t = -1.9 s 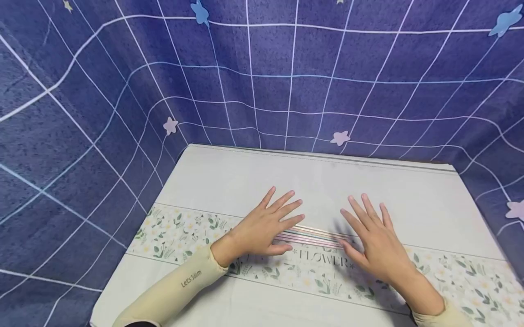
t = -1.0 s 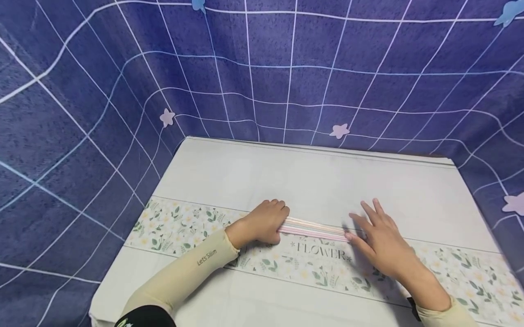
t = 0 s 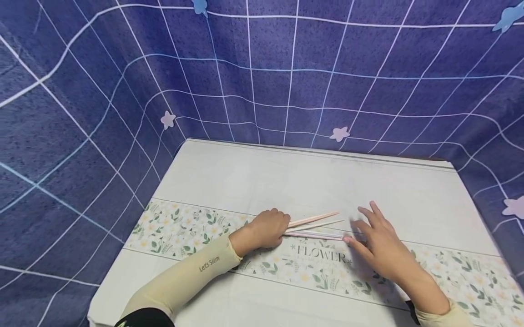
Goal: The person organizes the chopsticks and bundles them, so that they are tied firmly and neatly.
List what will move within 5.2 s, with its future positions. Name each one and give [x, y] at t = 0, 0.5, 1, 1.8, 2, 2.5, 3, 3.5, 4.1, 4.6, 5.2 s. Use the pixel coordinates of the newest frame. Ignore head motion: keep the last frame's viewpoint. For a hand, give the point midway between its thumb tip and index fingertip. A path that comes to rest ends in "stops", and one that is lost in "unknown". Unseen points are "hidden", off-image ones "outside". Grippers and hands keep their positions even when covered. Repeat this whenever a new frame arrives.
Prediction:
bunch of pale chopsticks: [305, 226] [305, 227] [307, 227] [311, 224] [311, 226] [311, 227] [313, 226] [319, 224] [308, 220] [311, 217] [321, 213]
left hand: [277, 229] [278, 227] [279, 226] [285, 227] [288, 227] [293, 227] [299, 227] [301, 224] [304, 220] [302, 218] [299, 199]
right hand: [343, 231] [343, 231] [342, 230] [338, 227] [335, 232] [337, 232] [332, 229] [364, 196] [331, 215] [346, 221] [351, 216]

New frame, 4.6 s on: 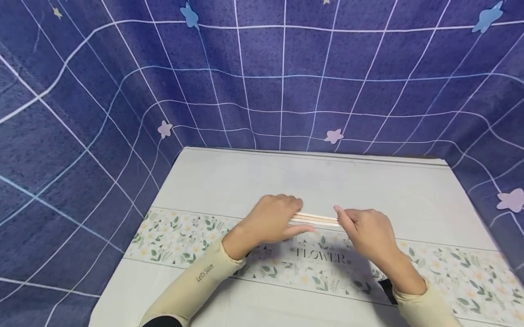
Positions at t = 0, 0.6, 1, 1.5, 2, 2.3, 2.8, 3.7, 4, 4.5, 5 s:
red rubber band: [372, 249] [372, 249] [372, 249] [372, 249] [372, 249] hidden hidden [375, 248] [375, 247] [357, 227] [341, 219]
left hand: [298, 219] [294, 201] [297, 222] [294, 219] [288, 224] [288, 224] [292, 233] [280, 228] [280, 229] [280, 225] [279, 215]
right hand: [341, 220] [345, 215] [336, 219] [349, 193] [351, 196] [337, 218] [330, 230] [375, 244] [373, 244] [354, 221] [336, 232]

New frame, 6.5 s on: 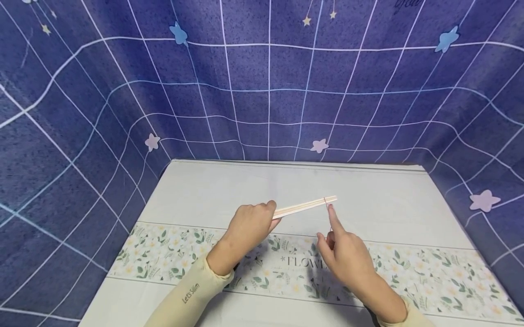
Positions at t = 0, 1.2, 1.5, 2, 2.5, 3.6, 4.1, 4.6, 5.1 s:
bunch of pale chopsticks: [291, 210] [287, 210] [288, 210] [291, 217] [293, 222] [293, 223] [293, 217] [289, 213] [288, 214]
red rubber band: [327, 204] [319, 217] [324, 218] [330, 223] [328, 224] [327, 227] [326, 221] [322, 218] [320, 219]
right hand: [318, 220] [313, 236] [322, 226] [325, 224] [323, 221] [318, 228] [314, 237] [316, 245] [308, 244]

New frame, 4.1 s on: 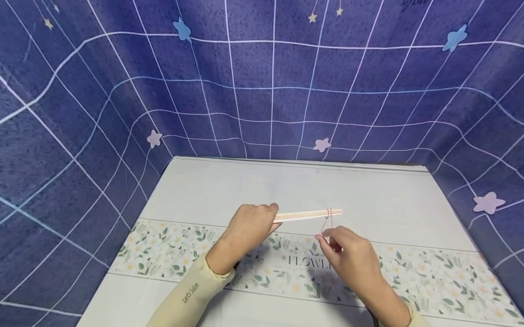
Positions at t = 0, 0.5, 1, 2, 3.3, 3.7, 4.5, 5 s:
right hand: [316, 237] [318, 245] [311, 244] [328, 231] [330, 231] [330, 228] [318, 239] [313, 259]

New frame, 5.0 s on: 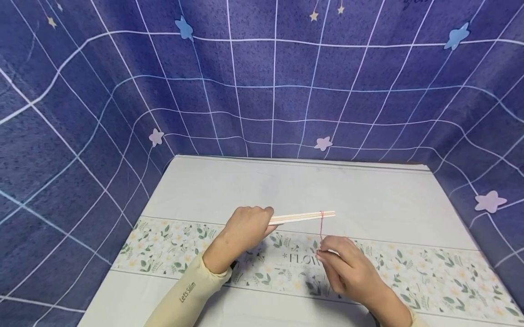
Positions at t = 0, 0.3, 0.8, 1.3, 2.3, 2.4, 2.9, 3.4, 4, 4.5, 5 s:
bunch of pale chopsticks: [288, 218] [289, 216] [296, 228] [299, 236] [294, 217] [293, 218] [295, 221] [292, 219] [297, 229] [299, 228] [294, 222]
red rubber band: [322, 223] [325, 220] [334, 233] [336, 237] [333, 216] [332, 214] [330, 219] [328, 218] [333, 231] [334, 229] [332, 223]
left hand: [266, 223] [267, 221] [269, 228] [275, 238] [269, 221] [269, 221] [270, 223] [268, 224] [270, 230] [273, 231] [269, 225]
right hand: [314, 256] [320, 244] [330, 227] [330, 227] [337, 230] [337, 229] [323, 237] [322, 236] [336, 227] [326, 225] [332, 236]

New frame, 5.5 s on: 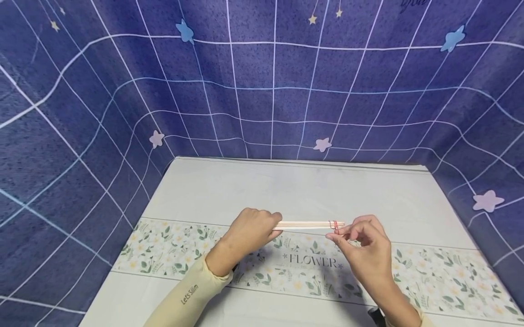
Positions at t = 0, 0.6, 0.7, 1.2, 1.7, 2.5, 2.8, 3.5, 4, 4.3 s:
bunch of pale chopsticks: [297, 225] [296, 223] [297, 225] [304, 229] [304, 229] [307, 236] stops
red rubber band: [335, 227] [332, 223] [333, 226] [337, 234] [338, 233] [333, 241] [334, 237] [327, 235] [327, 239] [325, 239]
left hand: [271, 227] [269, 225] [269, 226] [275, 230] [275, 230] [277, 233] stops
right hand: [335, 241] [333, 227] [331, 227] [327, 235] [330, 235] [318, 241] [321, 235] [319, 238] [315, 242] [320, 242]

